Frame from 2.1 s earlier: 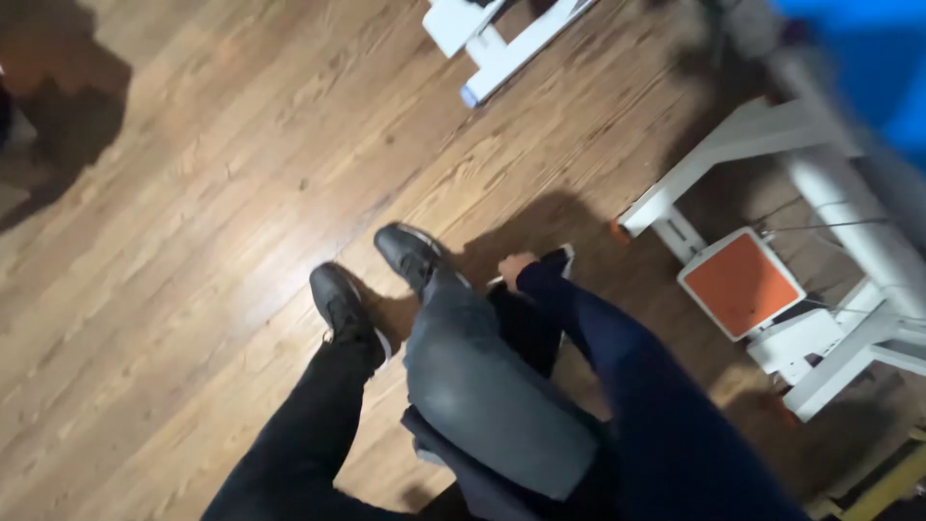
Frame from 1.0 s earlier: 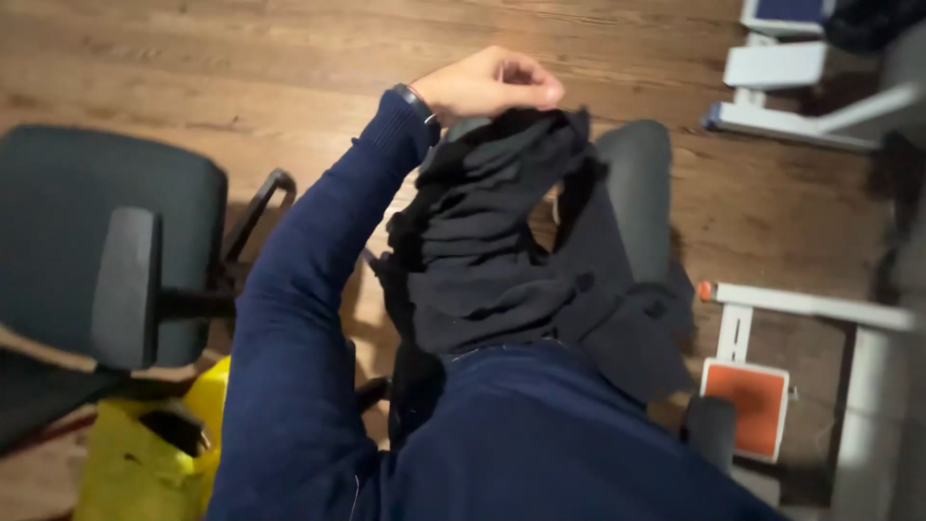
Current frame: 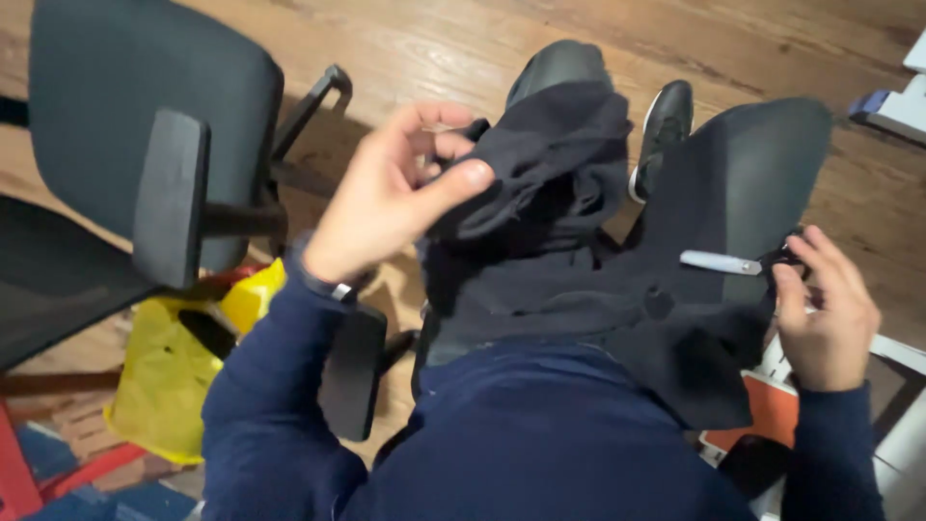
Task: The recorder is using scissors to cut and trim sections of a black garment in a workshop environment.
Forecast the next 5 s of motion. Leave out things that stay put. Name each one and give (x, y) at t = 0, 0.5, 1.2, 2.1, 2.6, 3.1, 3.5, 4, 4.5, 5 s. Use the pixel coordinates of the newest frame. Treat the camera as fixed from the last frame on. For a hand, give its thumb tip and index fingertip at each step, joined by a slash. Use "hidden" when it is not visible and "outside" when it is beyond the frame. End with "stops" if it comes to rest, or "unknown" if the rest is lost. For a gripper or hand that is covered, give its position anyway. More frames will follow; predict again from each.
black garment: (572, 246) (544, 217) (528, 238) (557, 220) (538, 261) (531, 231) (521, 228) (619, 155) (662, 195) (639, 205)
black-handled scissors: (752, 266) (751, 252) (628, 236) (717, 254) (854, 189) (638, 163) (612, 91) outside (716, 251) (848, 325)
left hand: (478, 182)/(475, 132) (524, 237)/(508, 187) (501, 211)/(522, 228) (520, 275)/(511, 184) (406, 251)/(421, 160) unknown
right hand: (779, 267)/(797, 243) (745, 289)/(755, 295) (574, 220)/(564, 197) (650, 195)/(649, 183) (718, 175)/(703, 182) (594, 174)/(588, 178) (570, 121)/(561, 126) (879, 102)/(876, 102) (670, 243)/(659, 260) (787, 323)/(772, 289)

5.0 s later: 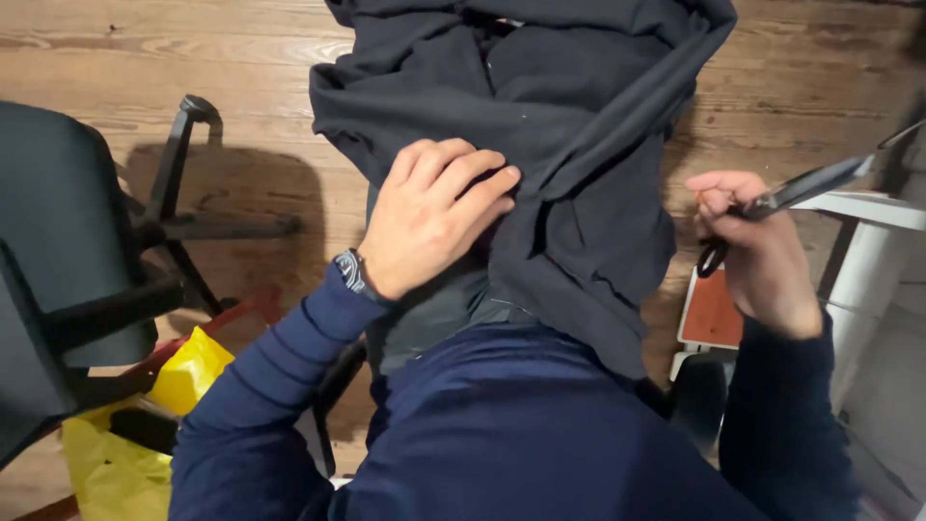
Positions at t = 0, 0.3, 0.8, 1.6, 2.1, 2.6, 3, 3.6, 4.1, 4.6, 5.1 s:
black garment: (543, 137) (562, 138) (569, 145) (511, 135) (515, 128) (499, 119) (483, 119) (480, 144) (491, 136) (477, 145) (462, 135)
black-handled scissors: (774, 200) (601, 242) (633, 235) (586, 165) (630, 138) (582, 129) (603, 135) (525, 59) (554, 109) (638, 186) (585, 237)
left hand: (498, 204)/(507, 173) (478, 199)/(489, 171) (432, 166)/(431, 153) (501, 215)/(478, 190) (371, 131)/(389, 128) (450, 230)/(421, 219) (464, 249)/(452, 254) (467, 229)/(449, 229) (442, 205)/(415, 219) (384, 217)/(353, 208) (452, 228)/(369, 208)
right hand: (719, 216)/(697, 187) (618, 257)/(614, 219) (688, 271)/(700, 242) (543, 179)/(523, 170) (503, 197)/(498, 172) (475, 202)/(478, 190) (483, 201)/(487, 186) (487, 163)/(491, 174) (502, 223)/(512, 222) (669, 293)/(655, 247) (675, 253)/(698, 267)

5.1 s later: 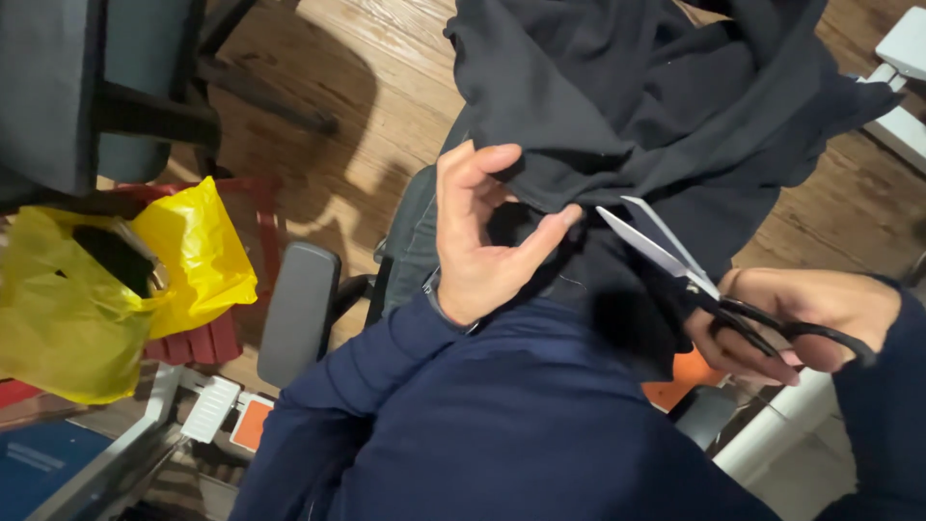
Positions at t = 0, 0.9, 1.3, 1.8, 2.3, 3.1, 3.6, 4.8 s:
black garment: (644, 130) (634, 121) stops
black-handled scissors: (702, 287) (633, 269) (625, 264) (623, 260) (609, 257) (607, 267) (601, 267) (605, 276)
left hand: (567, 215)/(508, 157) (562, 229)/(516, 149) (563, 231)/(521, 149) (564, 234)/(527, 152) (564, 242)/(532, 157) (569, 249)/(532, 150) (574, 251)/(534, 153) (575, 245)/(522, 160)
right hand: (826, 348)/(797, 363) (718, 326)/(704, 321) (704, 330)/(687, 315) (713, 310)/(685, 312) (698, 297)/(689, 319) (675, 331)/(674, 325) (682, 334)/(670, 330) (663, 353)/(664, 334)

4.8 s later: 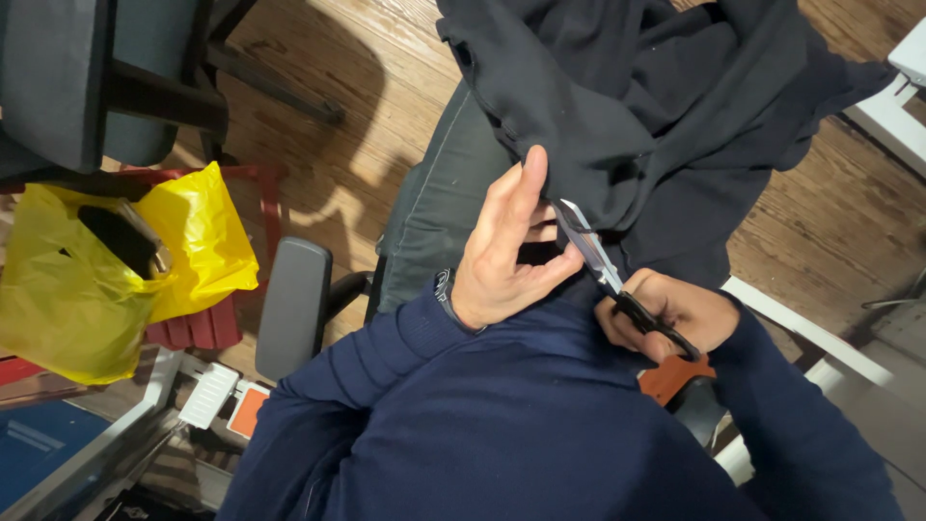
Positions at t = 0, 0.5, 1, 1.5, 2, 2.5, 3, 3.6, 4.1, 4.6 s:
black garment: (651, 123) (655, 125) (654, 124) (651, 123) (649, 122) (649, 120) (640, 121) (658, 121) (660, 100) (678, 109)
black-handled scissors: (609, 279) (613, 282) (616, 277) (605, 270) (602, 272) (606, 285) (744, 225) (596, 205) (641, 201) (578, 256)
left hand: (582, 247)/(540, 157) (583, 254)/(546, 160) (585, 262)/(548, 165) (584, 268)/(542, 165) (581, 268)/(539, 164) (566, 266)/(512, 167) (497, 106)/(491, 110) (551, 12)/(521, 26) (529, 163)/(501, 184) (513, 187)/(508, 176)
right hand: (665, 359)/(662, 341) (658, 362)/(668, 349) (675, 355)/(667, 330) (665, 348)/(655, 326) (646, 351)/(656, 330) (678, 364)/(667, 347) (730, 310)/(709, 312) (572, 281)/(591, 267) (613, 292)/(619, 289) (645, 325)/(630, 345)

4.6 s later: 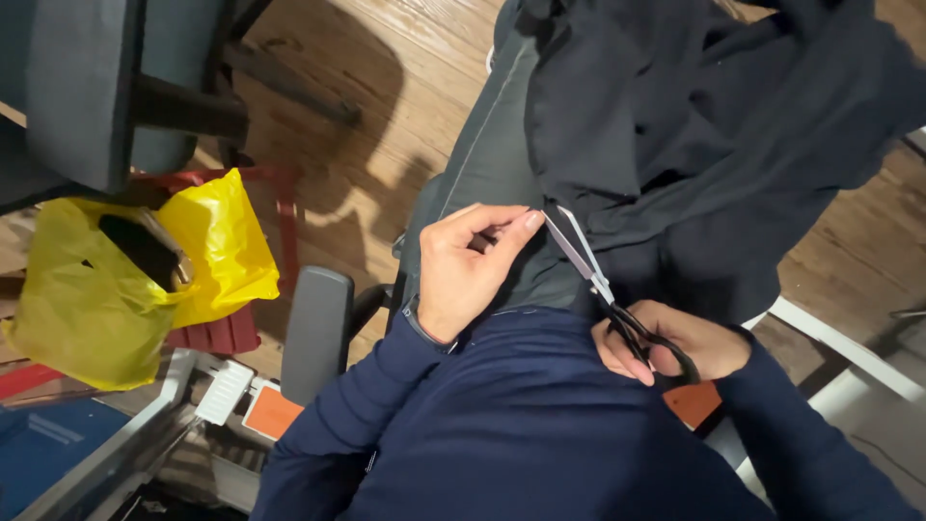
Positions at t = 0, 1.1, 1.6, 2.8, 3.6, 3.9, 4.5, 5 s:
black garment: (702, 145) (704, 162) (704, 168) (698, 178) (694, 182) (687, 178) stops
black-handled scissors: (600, 287) (567, 246) (568, 252) (568, 262) (573, 272) (582, 275) (575, 268) (581, 274)
left hand: (535, 220)/(529, 208) (543, 245)/(538, 248) (547, 251)/(540, 256) (556, 271)/(541, 277) (559, 279)/(543, 283) (566, 297)/(555, 298) (575, 316)/(560, 318) (581, 320)/(562, 322)
right hand: (674, 362)/(654, 375) (646, 319)/(593, 335) (638, 334)/(591, 339) (639, 347)/(597, 350) (626, 360)/(599, 360) (659, 350)/(610, 369) (629, 346)/(594, 350) (627, 355)/(616, 368)

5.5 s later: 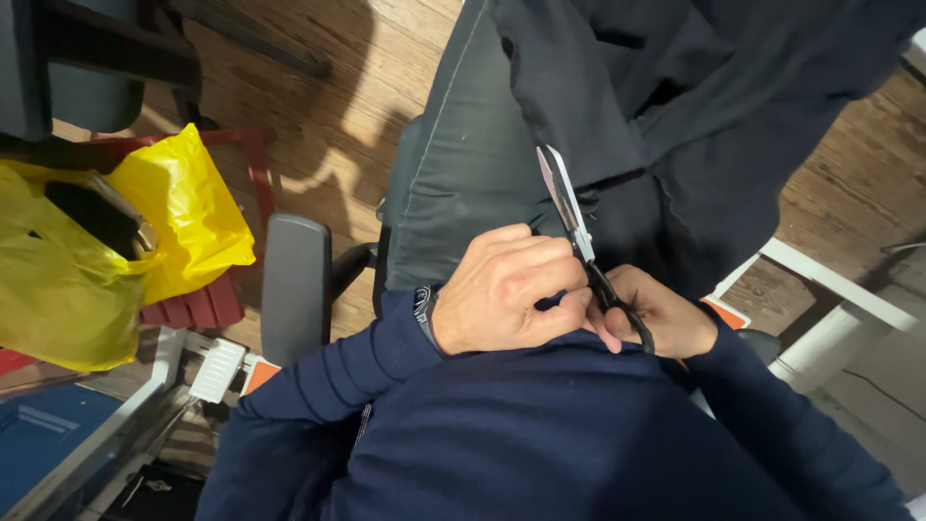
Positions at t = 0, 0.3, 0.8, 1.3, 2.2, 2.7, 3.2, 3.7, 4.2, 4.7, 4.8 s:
black garment: (687, 123) (688, 125) (647, 80) (647, 80) (663, 64) (660, 62) (684, 69) (696, 85) (706, 96) (705, 108) (705, 111)
black-handled scissors: (583, 243) (588, 243) (727, 210) (674, 174) (551, 119) (577, 160) (553, 213) (523, 193) (528, 170) (524, 177) (524, 178)
left hand: (581, 295)/(563, 296) (588, 296)/(571, 293) (373, 175)/(362, 182) (223, 100)/(191, 96) (428, 52)/(434, 65) (445, 93)/(454, 92) (476, 130)/(469, 108) (509, 121)/(501, 97) (518, 132)/(517, 114) (524, 141)/(526, 123) (522, 141)/(521, 125)
right hand: (624, 327)/(622, 345) (617, 324)/(625, 347) (690, 344)/(685, 311) (621, 261)/(653, 254) (507, 218)/(549, 195) (527, 277)/(565, 234) (608, 282)/(586, 313) (596, 247)/(559, 299) (598, 236)/(574, 272) (566, 255)/(540, 295) (569, 261)/(538, 297)

